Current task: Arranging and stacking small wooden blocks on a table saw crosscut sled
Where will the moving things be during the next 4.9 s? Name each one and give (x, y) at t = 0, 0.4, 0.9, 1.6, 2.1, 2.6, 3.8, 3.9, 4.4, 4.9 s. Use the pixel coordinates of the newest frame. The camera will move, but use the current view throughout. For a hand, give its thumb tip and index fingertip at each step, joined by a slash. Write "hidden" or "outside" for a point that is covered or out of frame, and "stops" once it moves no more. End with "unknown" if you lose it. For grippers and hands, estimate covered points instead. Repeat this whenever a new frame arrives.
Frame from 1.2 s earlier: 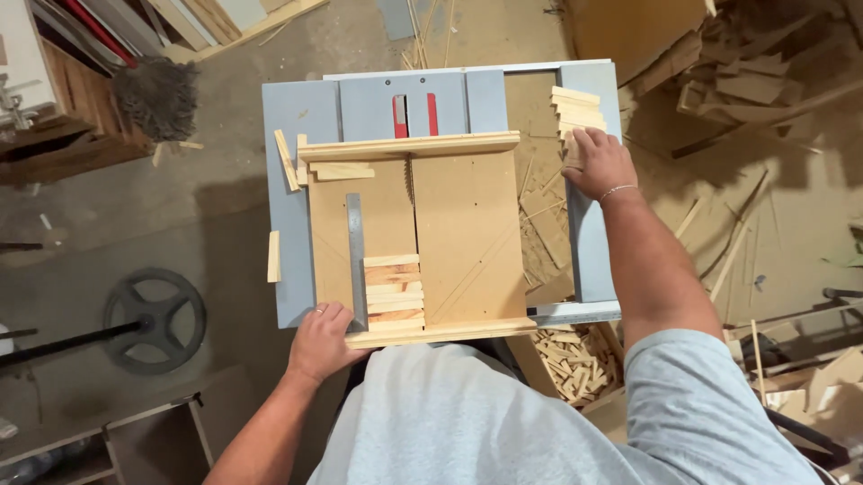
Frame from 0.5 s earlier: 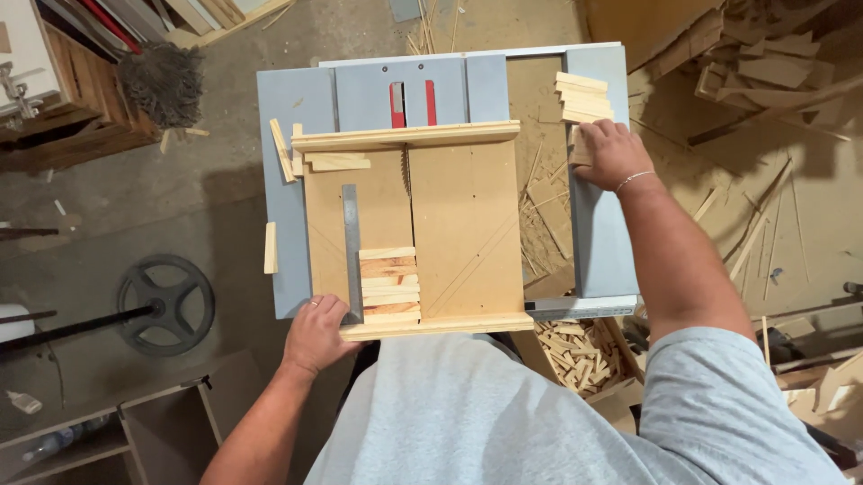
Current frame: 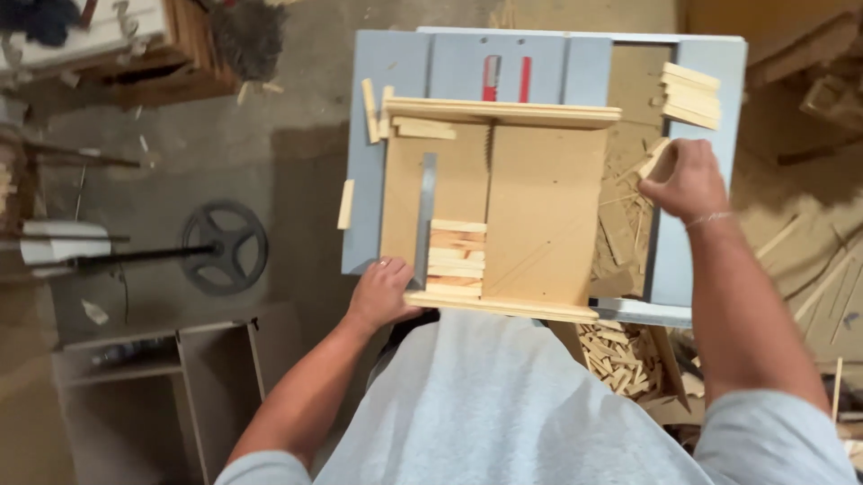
bunch of small pale wooden blocks: (658, 160) (457, 193) (448, 198) (457, 200) (445, 205) stops
left hand: (431, 307)/(405, 281) (424, 308)/(402, 282) (418, 307)/(402, 280) (413, 306)/(400, 282) (415, 311)/(400, 282) (420, 311)/(399, 281) (419, 305)/(397, 282) stops
right hand: (642, 186)/(661, 161) (453, 222)/(462, 176) (453, 205)/(441, 178) (488, 207)/(483, 200) (452, 202)/(441, 180) (449, 193)/(434, 189) (450, 216)/(439, 196) (448, 215)/(439, 192) (454, 207)/(447, 194) (445, 227)/(439, 195)

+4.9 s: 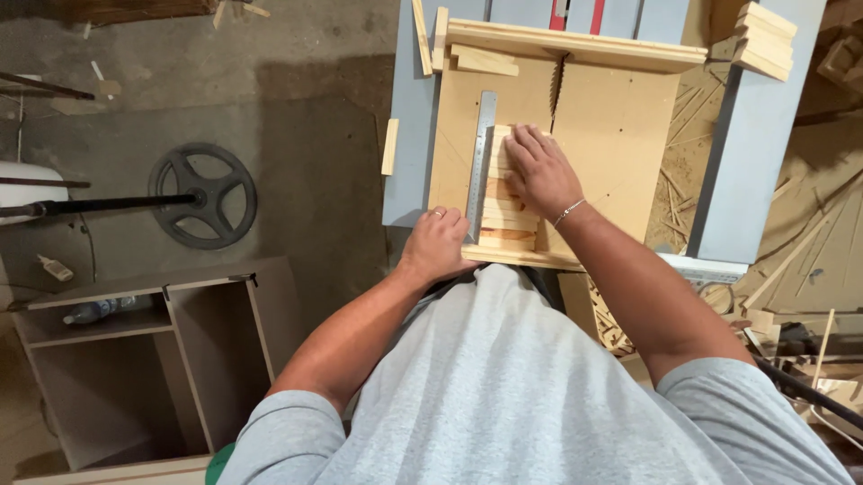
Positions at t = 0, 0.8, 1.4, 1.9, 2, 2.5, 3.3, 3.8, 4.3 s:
bunch of small pale wooden blocks: (510, 152) (512, 153) (510, 153) (508, 151) (508, 153) (508, 150) (518, 149) (522, 153) (534, 164)
left hand: (482, 259)/(459, 235) (486, 258)/(461, 235) (478, 262)/(460, 238) (465, 259)/(455, 236) (462, 260)/(454, 236) (463, 257)/(454, 235) (509, 176)/(499, 159) (526, 195)/(528, 154) (539, 235)/(543, 163)
right hand: (509, 178)/(505, 142) (515, 176)/(505, 144) (516, 164)/(505, 149) (508, 182)/(502, 150) (508, 185)/(503, 149) (505, 204)/(501, 146) (498, 210)/(500, 157) (489, 270)/(501, 239) (511, 269)/(513, 249)

